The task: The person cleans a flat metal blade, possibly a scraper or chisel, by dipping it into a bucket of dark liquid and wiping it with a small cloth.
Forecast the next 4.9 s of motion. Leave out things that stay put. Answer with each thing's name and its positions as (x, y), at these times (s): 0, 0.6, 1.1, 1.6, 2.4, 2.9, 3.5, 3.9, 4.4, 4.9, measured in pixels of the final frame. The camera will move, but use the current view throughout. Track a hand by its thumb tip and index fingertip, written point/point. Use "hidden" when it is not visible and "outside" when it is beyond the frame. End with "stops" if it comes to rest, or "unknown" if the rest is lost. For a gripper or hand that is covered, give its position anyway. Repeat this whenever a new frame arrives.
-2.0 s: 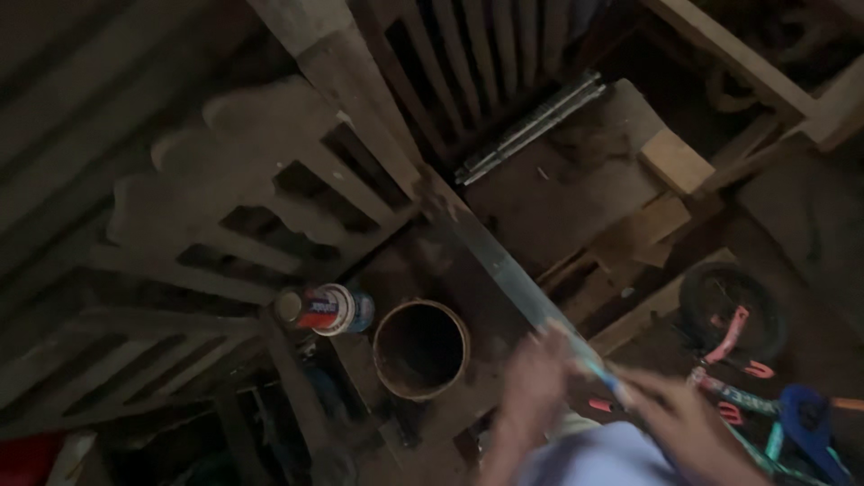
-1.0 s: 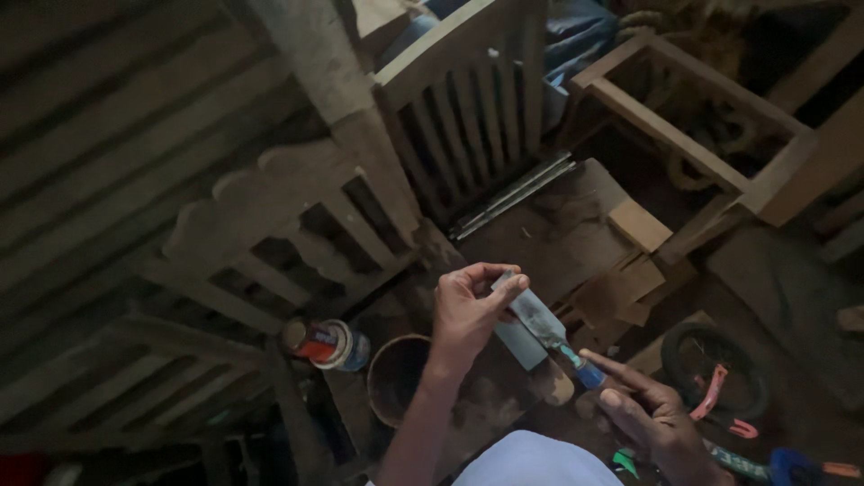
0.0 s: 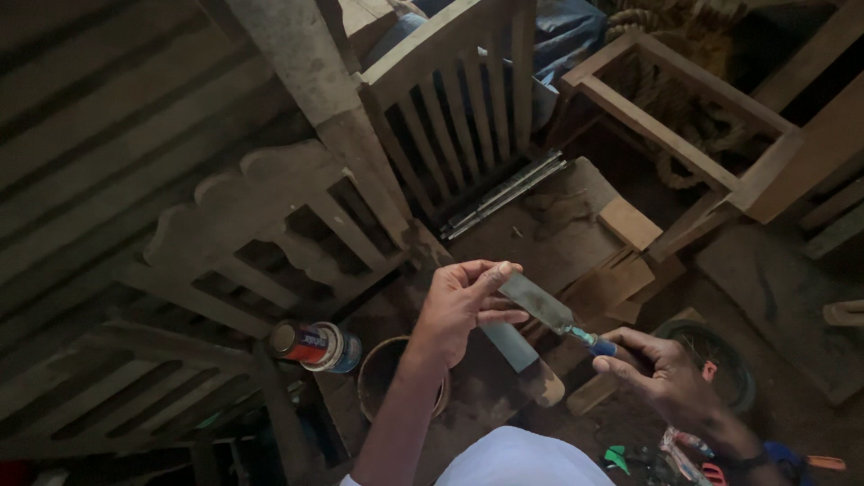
wide chisel with blue-collared wooden handle: (587, 337) (585, 344) (585, 343) (588, 343) (579, 355) (565, 360) (522, 361) (489, 366) (451, 391) (438, 390)
left hand: (504, 263)/(520, 271) (511, 282)/(516, 288) (506, 282)/(517, 288) (507, 282)/(520, 288) (527, 287)/(528, 279) (520, 291)/(524, 272) (467, 280)/(478, 282) (395, 341)/(400, 342) (394, 364)/(395, 361) (423, 377)/(421, 366)
right hand: (599, 364)/(597, 359) (591, 366)/(593, 362) (590, 365)/(591, 366) (593, 365)/(589, 364) (599, 355)/(568, 359) (582, 354)/(551, 358) (540, 358)/(515, 364) (497, 366)/(482, 374) (461, 387)/(447, 400) (446, 385)/(431, 400)

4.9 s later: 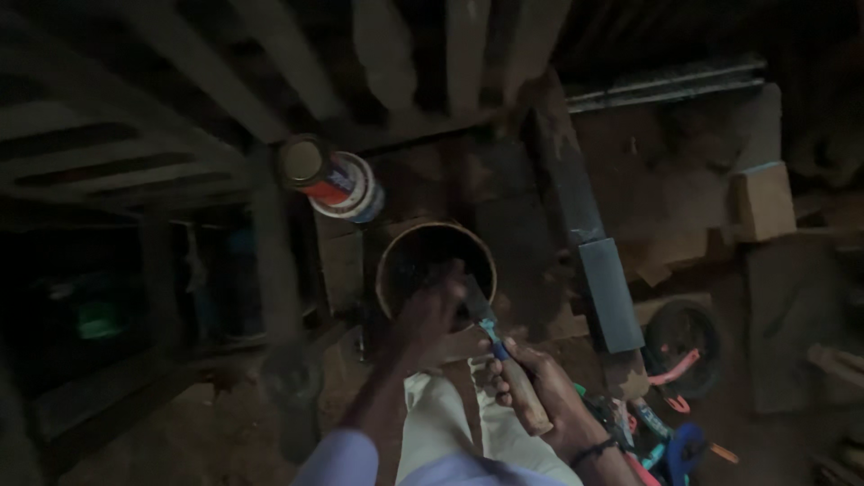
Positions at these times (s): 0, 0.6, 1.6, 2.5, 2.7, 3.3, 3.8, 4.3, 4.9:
wide chisel with blue-collared wooden handle: (494, 339) (562, 367) (659, 393) (644, 373) (627, 349) (625, 388) (631, 368) (629, 345) (614, 361)
left hand: (459, 294)/(455, 275) (462, 276)/(472, 279) (638, 386)/(635, 334) (619, 367)/(625, 331) (615, 351)/(624, 314) (605, 387)/(622, 345) (606, 361)/(623, 322) (613, 353)/(632, 322) (600, 353)/(608, 320)
right hand: (509, 340)/(480, 346) (561, 403)/(557, 349) (698, 428)/(663, 396) (665, 405)/(643, 378) (646, 382)/(625, 355) (646, 429)/(627, 397) (659, 403)/(636, 373) (646, 381)/(625, 352) (633, 392)/(617, 365)

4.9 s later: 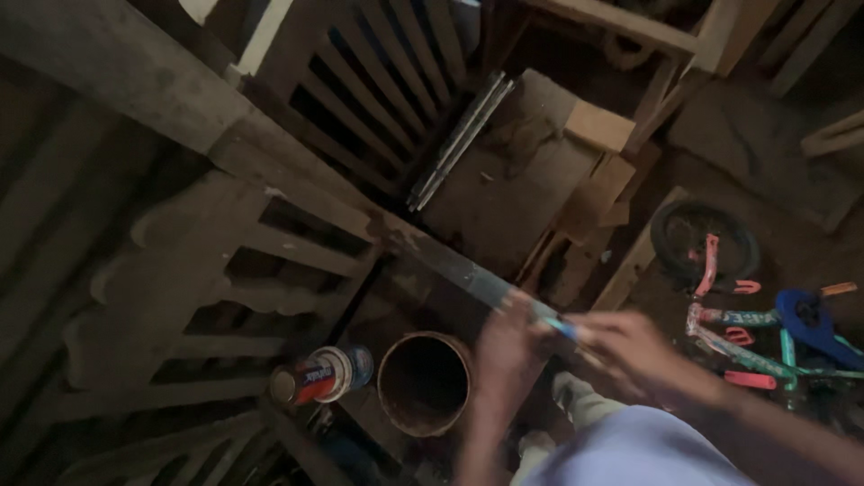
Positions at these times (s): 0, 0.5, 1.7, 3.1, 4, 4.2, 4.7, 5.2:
wide chisel with blue-collared wooden handle: (558, 325) (531, 307) (572, 325) (573, 328) (602, 350) (606, 339) (629, 369) (616, 373)
left hand: (540, 329)/(530, 300) (521, 314)/(506, 282) (549, 327)/(541, 301) (552, 332)/(535, 303) (562, 349)/(555, 315) (562, 340)/(555, 301) (580, 365)/(566, 321) (564, 362)/(555, 330)
right hand: (586, 338)/(569, 325) (562, 317)/(543, 306) (603, 341)/(583, 331) (591, 335)/(577, 323) (624, 359)/(605, 343) (629, 351)/(612, 340) (649, 373)/(631, 356) (634, 375)/(622, 364)

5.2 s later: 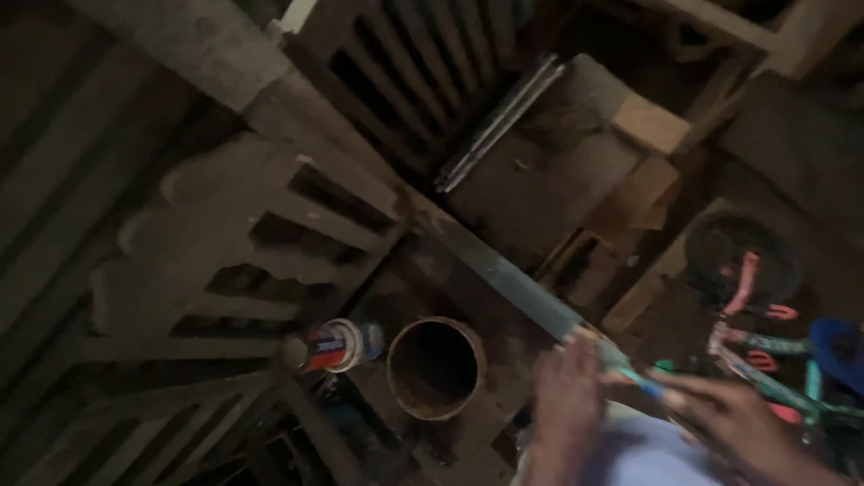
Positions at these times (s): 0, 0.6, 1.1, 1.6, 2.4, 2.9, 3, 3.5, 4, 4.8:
wide chisel with blue-collared wooden handle: (640, 382) (647, 386) (630, 363) (593, 326) (638, 373) (647, 387) (626, 362) (651, 380) (643, 375) (599, 327)
left hand: (587, 365)/(581, 331) (598, 365)/(588, 324) (592, 343)/(586, 316) (566, 334)/(563, 298) (590, 358)/(579, 321) (594, 365)/(584, 330) (577, 345)/(574, 317) (599, 365)/(591, 329) (604, 366)/(589, 328) (568, 338)/(562, 308)
right hand: (659, 386)/(646, 373) (658, 389)/(646, 373) (651, 367)/(632, 350) (623, 343)/(606, 330) (656, 375)/(638, 361) (660, 388)/(644, 376) (650, 369)/(632, 356) (662, 379)/(646, 367) (670, 381)/(651, 360) (630, 342)/(616, 332)

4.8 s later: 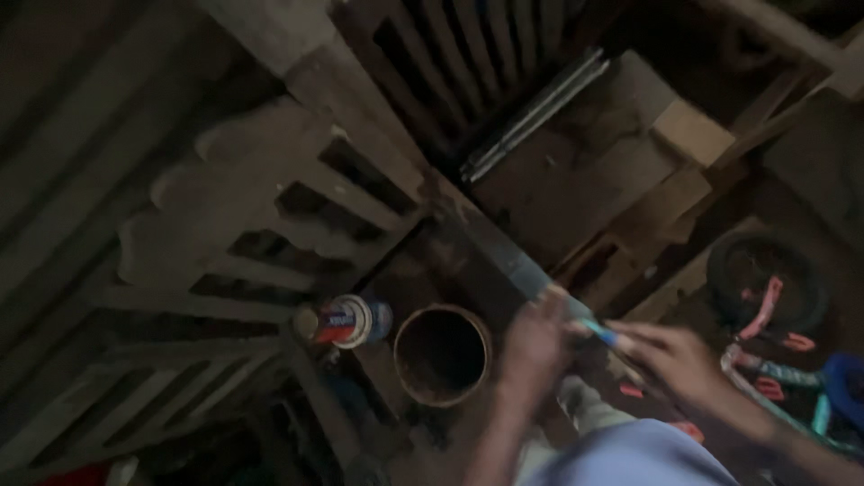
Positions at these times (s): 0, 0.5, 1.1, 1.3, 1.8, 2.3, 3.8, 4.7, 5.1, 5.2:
wide chisel with blue-collared wooden handle: (598, 329) (625, 380) (624, 369) (576, 315) (584, 316) (601, 331) (583, 348) (602, 359) stops
left hand: (567, 337)/(564, 307) (581, 360)/(577, 331) (581, 354)/(578, 324) (562, 316)/(547, 284) (571, 326)/(562, 299) (572, 354)/(566, 310) (481, 283)/(494, 284) (492, 291)/(505, 296) (490, 295)/(505, 302) (499, 297)/(509, 304)
right hand: (627, 347)/(614, 337) (636, 381)/(621, 369) (648, 373)/(629, 353) (607, 329)/(594, 319) (617, 331)/(602, 321) (626, 342)/(610, 331) (638, 365)/(597, 339) (655, 367)/(608, 355) (659, 376)/(617, 366) (640, 383)/(619, 367)

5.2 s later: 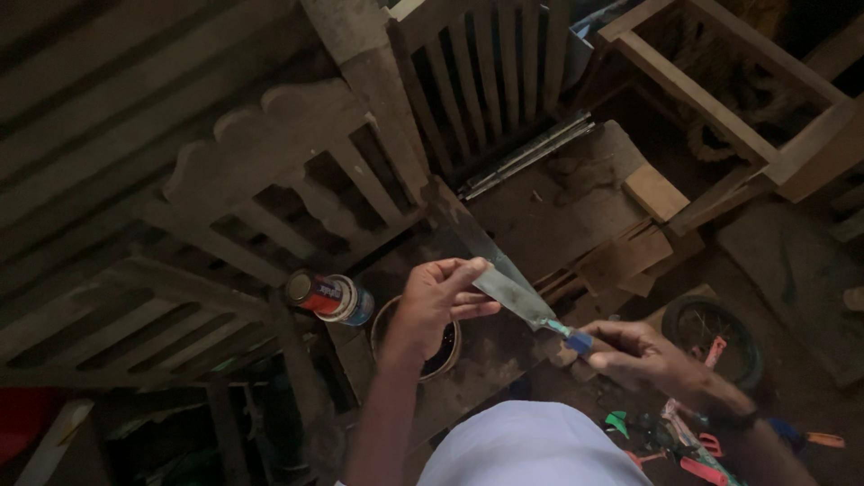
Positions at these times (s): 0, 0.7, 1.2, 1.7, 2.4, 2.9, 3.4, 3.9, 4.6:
wide chisel with blue-collared wooden handle: (564, 331) (580, 324) (581, 321) (580, 318) (581, 319) (581, 321) (579, 321) (580, 318) (570, 305)
left hand: (480, 262)/(488, 272) (497, 280)/(507, 288) (496, 276)/(509, 287) (501, 277)/(508, 290) (498, 279)/(507, 292) (503, 283)/(507, 293) (499, 281)/(508, 292) (493, 277)/(507, 287) (488, 262)/(505, 257)
right hand: (591, 360)/(576, 353) (570, 344)/(570, 335) (574, 340)/(574, 334) (570, 337)/(573, 325) (572, 337)/(579, 328) (573, 338)/(577, 327) (570, 339)/(576, 327) (578, 337)/(572, 322) (572, 325)/(551, 303)

